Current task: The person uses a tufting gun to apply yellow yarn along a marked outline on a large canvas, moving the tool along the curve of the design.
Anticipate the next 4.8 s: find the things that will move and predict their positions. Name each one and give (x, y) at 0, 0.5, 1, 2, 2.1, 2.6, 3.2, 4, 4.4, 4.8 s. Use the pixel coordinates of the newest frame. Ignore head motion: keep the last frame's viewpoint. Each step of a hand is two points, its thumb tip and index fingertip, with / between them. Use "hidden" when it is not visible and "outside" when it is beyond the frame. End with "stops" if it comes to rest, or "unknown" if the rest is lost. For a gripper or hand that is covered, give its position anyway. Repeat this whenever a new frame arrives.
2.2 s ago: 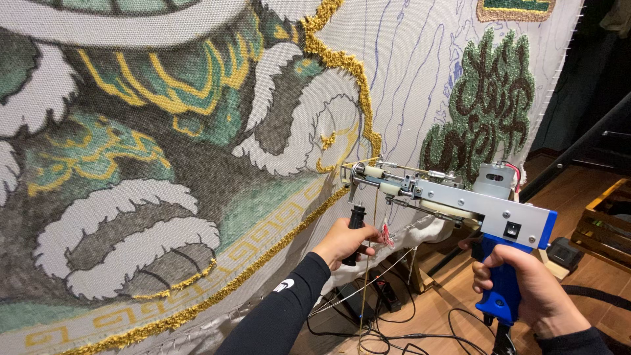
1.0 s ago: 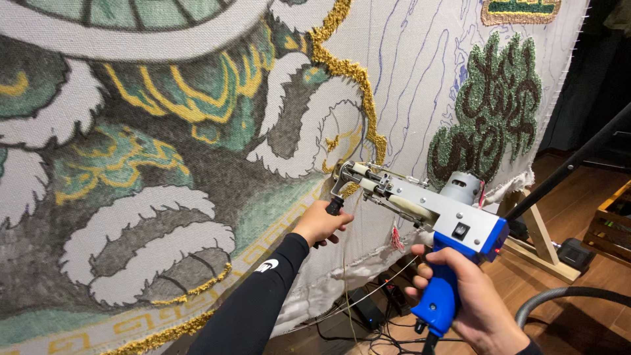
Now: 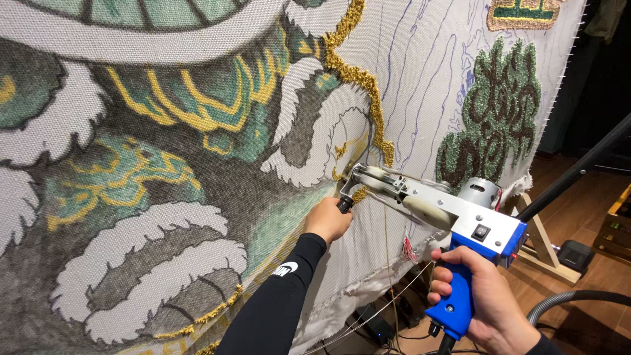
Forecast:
blue and silver tufting gun: (446, 208) (450, 204) (452, 201) (456, 192) (456, 191) (459, 186) (459, 185) (458, 185) (459, 187) (507, 202)
yellow yarn strand: (388, 264) (397, 260) (405, 256) (424, 246) (420, 246) (414, 239) (395, 242) (405, 241) (406, 240) (431, 254)
left hand: (351, 215)/(343, 213) (352, 212)/(346, 208) (358, 207)/(351, 210) (365, 199)/(359, 204) (366, 199)/(360, 204) (369, 195)/(362, 196) (371, 190)/(365, 193) (375, 188)/(375, 188) (376, 187)/(374, 188) (420, 205)/(414, 192)
right hand: (445, 255)/(433, 255) (450, 252)/(436, 252) (455, 251)/(443, 250) (462, 240)/(449, 240) (461, 240)/(451, 240) (467, 235)/(454, 236) (467, 233)/(459, 235) (472, 232)/(466, 232) (471, 233)/(458, 225) (526, 255)/(512, 242)

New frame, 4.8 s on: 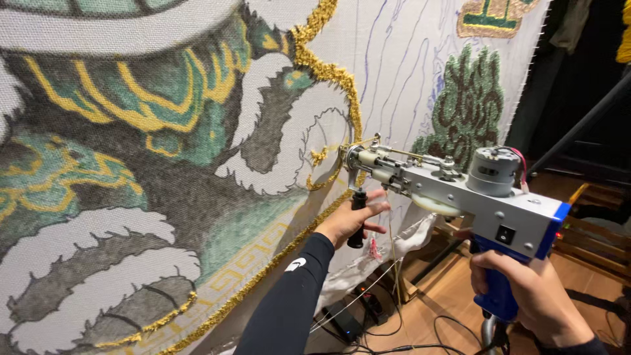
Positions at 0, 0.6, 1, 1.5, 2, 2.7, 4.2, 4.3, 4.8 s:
blue and silver tufting gun: (465, 202) (504, 204) (492, 208) (469, 202) (459, 200) (426, 199) (504, 189) (497, 191) (477, 192)
yellow yarn strand: (393, 254) (406, 261) (398, 267) (375, 273) (384, 271) (385, 254) (403, 253) (401, 254) (389, 259)
left hand: (382, 206)/(380, 192) (411, 220)/(412, 222) (397, 225)/(399, 229) (377, 231)/(377, 238) (377, 219)/(371, 224) (343, 197)/(331, 202) (413, 199)/(417, 202) (409, 200)/(409, 203) (391, 211)/(396, 214)
right hand: (481, 255)/(470, 243) (527, 266)/(506, 253) (513, 268)/(487, 261) (491, 260)/(463, 251) (478, 256)/(453, 249) (433, 249)/(418, 244) (530, 249)/(513, 244) (527, 249)/(509, 244) (505, 247)/(498, 247)

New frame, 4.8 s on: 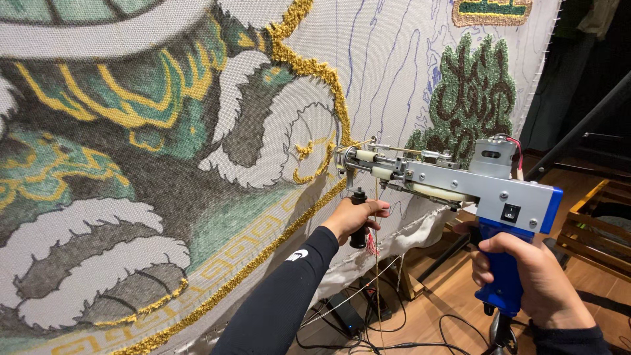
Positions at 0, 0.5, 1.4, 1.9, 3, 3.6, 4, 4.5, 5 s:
blue and silver tufting gun: (463, 184) (452, 183) (412, 188) (411, 184) (488, 180) (463, 181) (450, 179) (421, 181) (421, 178)
yellow yarn strand: (377, 251) (373, 251) (362, 245) (379, 244) (401, 244) (385, 247) (385, 247) (379, 239) (384, 239)
left hand: (379, 204)/(386, 207) (377, 200)/(375, 204) (333, 183)/(331, 191) (331, 181)/(329, 189) (401, 197)/(403, 200) (386, 200)/(392, 201) (381, 196)/(380, 198) (348, 187)/(344, 190) (348, 181)/(345, 186)
right hand: (486, 240)/(481, 240) (471, 238)/(467, 234) (411, 231)/(405, 228) (410, 230)/(401, 229) (509, 239)/(495, 239) (486, 236)/(472, 234) (472, 236)/(458, 231) (421, 232)/(405, 226) (421, 229)/(408, 228)

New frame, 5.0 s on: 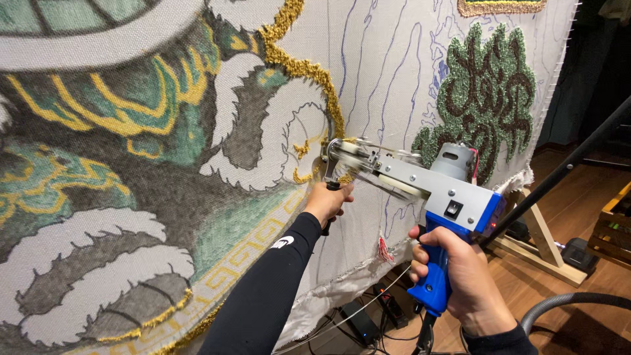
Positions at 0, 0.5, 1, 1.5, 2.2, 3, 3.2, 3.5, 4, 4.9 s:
blue and silver tufting gun: (426, 182) (425, 186) (489, 184) (491, 194) (441, 175) (383, 149) (375, 149) (378, 150) (403, 172) (446, 208)
yellow yarn strand: (390, 246) (396, 245) (402, 245) (399, 260) (378, 274) (356, 226) (449, 105) (434, 276) (322, 292) (347, 287)
left hand: (352, 187)/(349, 192) (355, 180)/(354, 184) (405, 187)/(412, 191) (393, 210)/(401, 208) (340, 208)/(349, 209) (294, 197)/(305, 197) (288, 198)/(299, 199) (292, 198)/(303, 199) (317, 206)/(326, 208) (355, 229)/(359, 240)
right hand: (425, 236)/(412, 235) (428, 237)/(414, 235) (514, 244)/(498, 231) (530, 254)/(498, 242) (415, 336)/(427, 343) (434, 42)/(423, 48) (457, 50)/(460, 57) (478, 217)/(475, 210) (445, 203)/(431, 215) (472, 266)/(459, 262)

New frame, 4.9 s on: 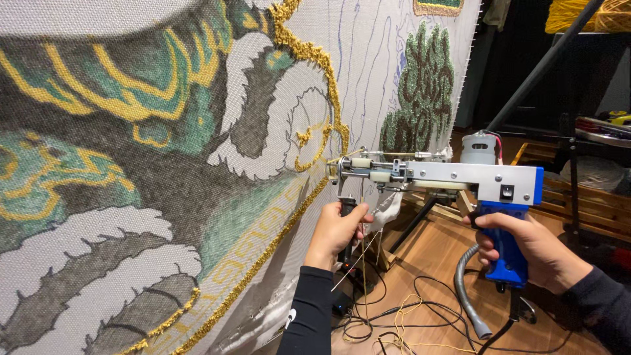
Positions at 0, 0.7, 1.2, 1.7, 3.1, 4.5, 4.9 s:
blue and silver tufting gun: (454, 175) (441, 171) (417, 163) (399, 174) (399, 164) (399, 156) (400, 154)
yellow yarn strand: (364, 261) (353, 264) (344, 258) (339, 247) (355, 205) stops
left hand: (366, 204)/(368, 215) (350, 199)/(353, 208) (339, 203)/(330, 212) (309, 200)/(301, 195) (310, 186)/(300, 182) (313, 179)/(304, 173) (314, 176)/(306, 171)
right hand: (483, 221)/(465, 221) (468, 216)/(452, 217) (438, 208)/(426, 212) (408, 220)/(395, 222) (407, 206)/(396, 211) (407, 199)/(404, 206) (409, 196)/(406, 203)

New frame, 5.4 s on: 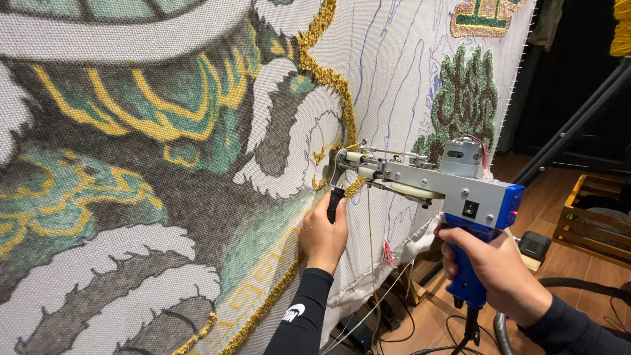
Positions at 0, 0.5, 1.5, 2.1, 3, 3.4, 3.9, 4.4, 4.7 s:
blue and silver tufting gun: (435, 183) (436, 181) (531, 191) (498, 203) (474, 201) (452, 196) (442, 191) (441, 187) (441, 183)
yellow yarn strand: (371, 247) (357, 251) (412, 266) (400, 291) (388, 289) (377, 281) (373, 269) (384, 252) (376, 260)
left hand: (343, 201)/(337, 193) (344, 198)/(337, 190) (427, 213)/(430, 219) (405, 241)/(406, 248) (388, 242)/(390, 244) (371, 224)/(366, 233) (352, 218)/(349, 224) (351, 215)/(350, 220) (353, 211)/(352, 216)
right hand: (445, 233)/(445, 240) (445, 230)/(445, 236) (558, 252)/(555, 259) (532, 261)/(508, 254) (506, 257)/(484, 251) (475, 249)/(453, 246) (458, 243)/(445, 247) (457, 237)/(443, 242) (455, 230)/(441, 235)

